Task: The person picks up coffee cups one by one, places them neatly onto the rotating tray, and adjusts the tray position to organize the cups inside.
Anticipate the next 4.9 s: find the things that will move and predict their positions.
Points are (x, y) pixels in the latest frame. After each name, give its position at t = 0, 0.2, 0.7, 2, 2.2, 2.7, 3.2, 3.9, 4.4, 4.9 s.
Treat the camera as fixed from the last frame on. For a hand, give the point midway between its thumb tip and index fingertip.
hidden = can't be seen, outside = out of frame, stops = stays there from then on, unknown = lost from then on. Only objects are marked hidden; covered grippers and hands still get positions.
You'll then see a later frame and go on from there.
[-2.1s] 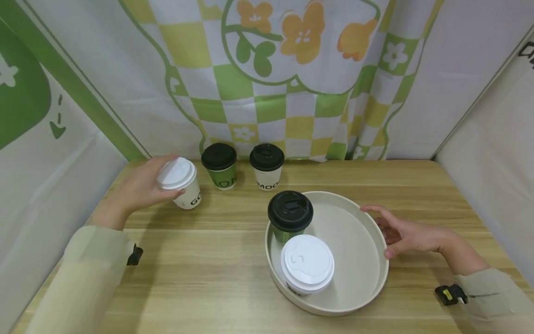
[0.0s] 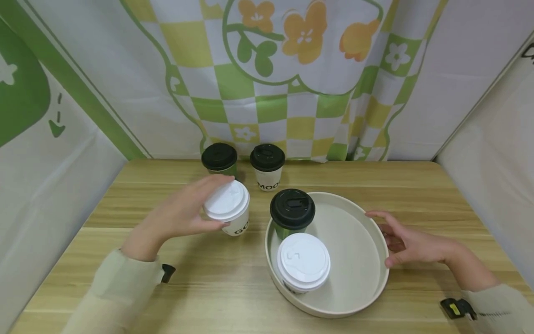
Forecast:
green cup with black lid: (293, 215) (293, 215) (293, 214) (293, 213) (295, 212) (299, 207) (304, 204) (313, 200) stops
white cup with white lid: (303, 263) (303, 263) (303, 262) (301, 262) (300, 260) (293, 252) (290, 245) (287, 234) stops
right hand: (365, 235) (366, 235) (366, 228) (342, 208) (345, 210) (354, 217) (361, 223) (372, 230) (359, 209) (352, 211)

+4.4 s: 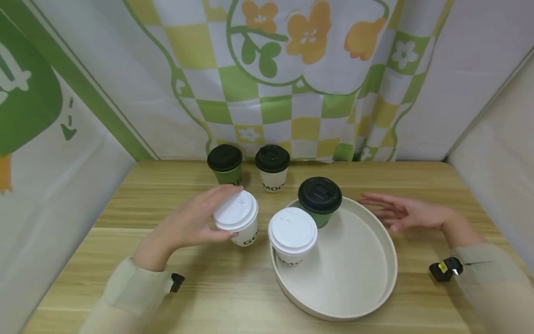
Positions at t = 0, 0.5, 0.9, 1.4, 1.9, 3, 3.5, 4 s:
white cup with white lid: (239, 217) (238, 217) (238, 218) (238, 218) (242, 225) (269, 253) (298, 261) (318, 269)
white cup with white lid: (292, 237) (291, 235) (291, 233) (290, 229) (287, 222) stops
left hand: (233, 210) (232, 211) (232, 212) (232, 213) (237, 220) (265, 248) (294, 256) (313, 266)
right hand: (366, 211) (359, 213) (361, 215) (366, 220) stops

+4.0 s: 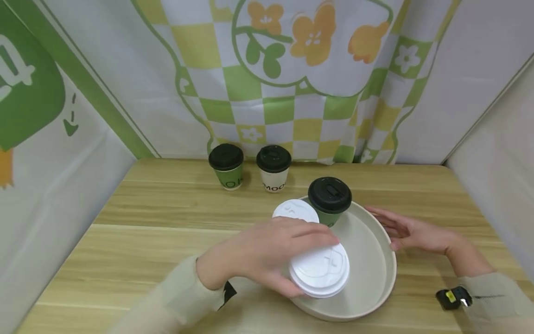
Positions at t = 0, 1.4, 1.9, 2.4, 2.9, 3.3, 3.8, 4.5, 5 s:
left hand: (314, 266) (313, 273) (311, 270) (301, 241) (281, 209) (258, 184) (238, 166) (226, 158) (224, 156)

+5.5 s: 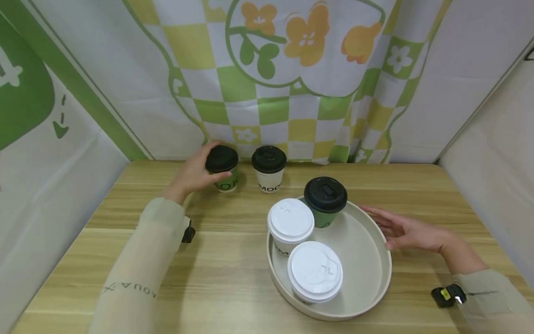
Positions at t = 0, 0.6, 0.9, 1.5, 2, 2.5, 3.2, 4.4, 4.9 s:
white cup with white lid: (315, 272) (315, 272) (314, 271) (313, 271) (311, 269) (308, 267) (305, 265) (305, 264) (300, 261)
green cup with black lid: (223, 167) (218, 173) (216, 176) (224, 187) (230, 200) (229, 205) (234, 202) (235, 204) (238, 206)
green cup with black lid: (325, 201) (325, 201) (325, 201) (326, 201) (328, 202) (330, 202) (334, 202) (333, 203) (338, 204)
white cup with white lid: (290, 225) (290, 225) (291, 225) (291, 224) (292, 222) (293, 220) (294, 217) (294, 217) (296, 213)
left hand: (220, 158) (216, 161) (215, 165) (223, 177) (228, 190) (230, 194) stops

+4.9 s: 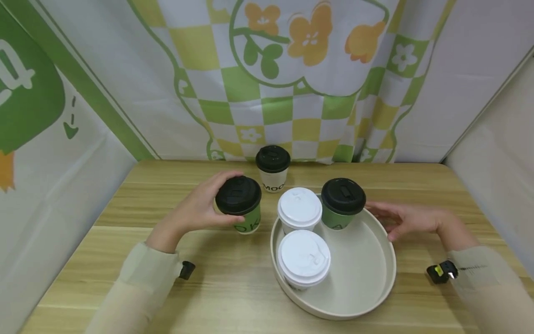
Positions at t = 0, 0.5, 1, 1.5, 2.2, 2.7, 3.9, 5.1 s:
white cup with white lid: (304, 260) (300, 254) (297, 249) (295, 245) (293, 239) (293, 239) (293, 232) (294, 224)
green cup with black lid: (240, 203) (242, 207) (241, 213) (243, 214) (240, 216) hidden (240, 218) (248, 231)
green cup with black lid: (342, 203) (348, 205) (351, 207) (355, 208) (360, 212) (363, 213) (366, 217) (373, 225)
white cup with white lid: (300, 212) (303, 209) (306, 207) (308, 204) (313, 201) (314, 201) (319, 200) (328, 201)
left hand: (238, 195) (240, 199) (239, 207) stops
right hand: (363, 218) (369, 224) (371, 228) (373, 232) (377, 241) (379, 237) (373, 231) (377, 242)

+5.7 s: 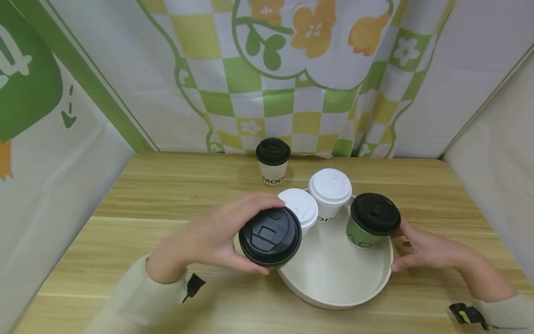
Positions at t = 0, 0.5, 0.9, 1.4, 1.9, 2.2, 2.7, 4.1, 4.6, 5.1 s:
green cup with black lid: (270, 238) (295, 247) (309, 251) (310, 255) stops
left hand: (269, 237) (294, 246) (307, 248) (309, 253) (308, 254) (308, 260) (307, 258) (279, 174) (271, 154) (272, 151)

